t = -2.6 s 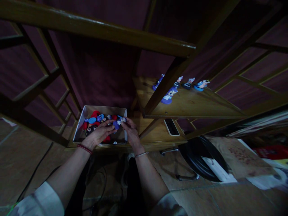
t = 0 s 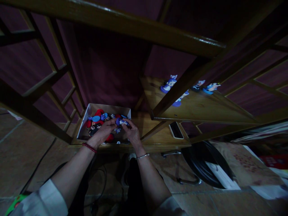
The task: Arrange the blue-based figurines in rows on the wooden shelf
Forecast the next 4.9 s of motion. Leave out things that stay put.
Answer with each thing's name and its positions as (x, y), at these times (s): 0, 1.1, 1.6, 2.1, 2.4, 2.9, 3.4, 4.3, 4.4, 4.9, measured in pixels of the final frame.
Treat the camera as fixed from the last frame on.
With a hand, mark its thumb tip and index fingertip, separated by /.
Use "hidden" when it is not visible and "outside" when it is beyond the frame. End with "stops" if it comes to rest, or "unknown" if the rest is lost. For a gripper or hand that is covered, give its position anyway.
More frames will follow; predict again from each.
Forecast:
purple figurine with round blue base: (121, 122) (122, 122) (120, 122) (118, 124) (118, 124) (117, 125) (117, 124) (116, 125) (115, 124) (113, 127)
left hand: (121, 125)/(122, 121) (121, 126)/(124, 120) (120, 126)/(123, 120) (117, 128)/(121, 120) (116, 129)/(121, 121) (115, 131)/(120, 121) (116, 127)/(120, 122) (114, 125)/(116, 123) (113, 125)/(116, 123) (109, 128)/(111, 125)
right hand: (123, 124)/(122, 120) (123, 123)/(122, 120) (121, 124)/(120, 120) (120, 125)/(116, 122) (120, 126)/(115, 122) (119, 127)/(116, 122) (119, 126)/(116, 121) (116, 127)/(115, 122) (116, 127)/(114, 122) (113, 128)/(111, 124)

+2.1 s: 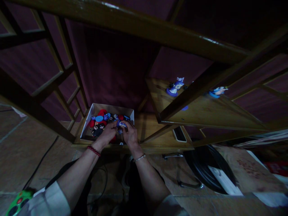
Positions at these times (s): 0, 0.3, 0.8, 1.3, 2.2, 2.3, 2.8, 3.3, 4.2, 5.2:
purple figurine with round blue base: (122, 125) (122, 125) (121, 126) (120, 125) (119, 126) (119, 125) (116, 127) (116, 131) (118, 127) (116, 118)
left hand: (121, 130)/(125, 122) (120, 130)/(125, 122) (118, 132)/(124, 122) (119, 128)/(123, 123) (117, 126)/(119, 124) (117, 126)/(119, 124) (112, 129)/(114, 125) (114, 134)/(115, 130) (116, 129)/(116, 125) (116, 118)/(114, 118)
right hand: (123, 126)/(120, 123) (123, 127)/(119, 123) (122, 128)/(120, 123) (122, 127)/(120, 122) (120, 128)/(118, 123) (119, 128)/(118, 123) (116, 129)/(114, 125) (117, 134)/(115, 130) (119, 131)/(117, 125) (118, 121)/(116, 115)

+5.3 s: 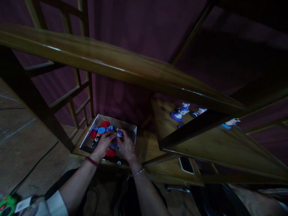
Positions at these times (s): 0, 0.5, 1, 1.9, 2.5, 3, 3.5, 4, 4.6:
purple figurine with round blue base: (118, 134) (118, 139) (119, 145) (128, 170) (149, 185) (165, 191) (225, 206) (265, 188) (266, 157)
left hand: (118, 134)/(116, 134) (117, 138)/(117, 138) (116, 145)/(116, 142) (125, 173)/(127, 170) (147, 193)/(149, 190) (168, 212)/(167, 198) outside/(231, 215) outside/(278, 198) (287, 181)/outside
right hand: (119, 137)/(118, 130) (119, 141)/(117, 136) (119, 147)/(116, 142) (130, 173)/(127, 160) (152, 188)/(148, 166) (170, 196)/(169, 170) (221, 215)/(224, 179) (249, 200)/(252, 164) (248, 163)/(246, 142)

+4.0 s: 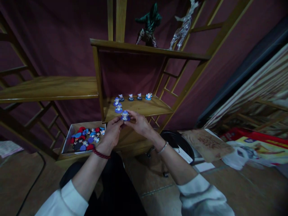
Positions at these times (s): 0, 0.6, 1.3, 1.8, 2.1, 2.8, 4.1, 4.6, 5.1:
purple figurine with round blue base: (125, 116) (136, 107) (131, 103) stops
left hand: (126, 121)/(126, 117) (137, 112)/(139, 109) (137, 113)/(139, 106) (136, 113)/(136, 106) (136, 112)/(137, 106) (137, 113)/(138, 112) (151, 119)/(158, 113) unknown
right hand: (126, 123)/(125, 111) (137, 112)/(136, 104) (132, 107)/(129, 100) (129, 106)/(127, 100) stops

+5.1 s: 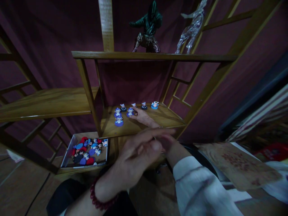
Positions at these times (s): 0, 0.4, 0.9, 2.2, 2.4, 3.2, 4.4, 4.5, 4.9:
right hand: (129, 117)/(130, 109) (131, 114)/(130, 107) (131, 113)/(129, 107) (130, 112)/(128, 109) (130, 113)/(128, 109) (122, 109)/(119, 105) (119, 112)/(117, 109) stops

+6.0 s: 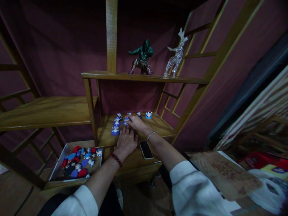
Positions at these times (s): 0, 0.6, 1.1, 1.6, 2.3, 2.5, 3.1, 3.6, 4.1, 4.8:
left hand: (136, 136)/(134, 129) (139, 137)/(135, 132) (139, 137)/(135, 128) (139, 137)/(134, 129) (119, 113)/(120, 111) (118, 114)/(117, 112) (121, 123)/(120, 118) (120, 124)/(121, 120) stops

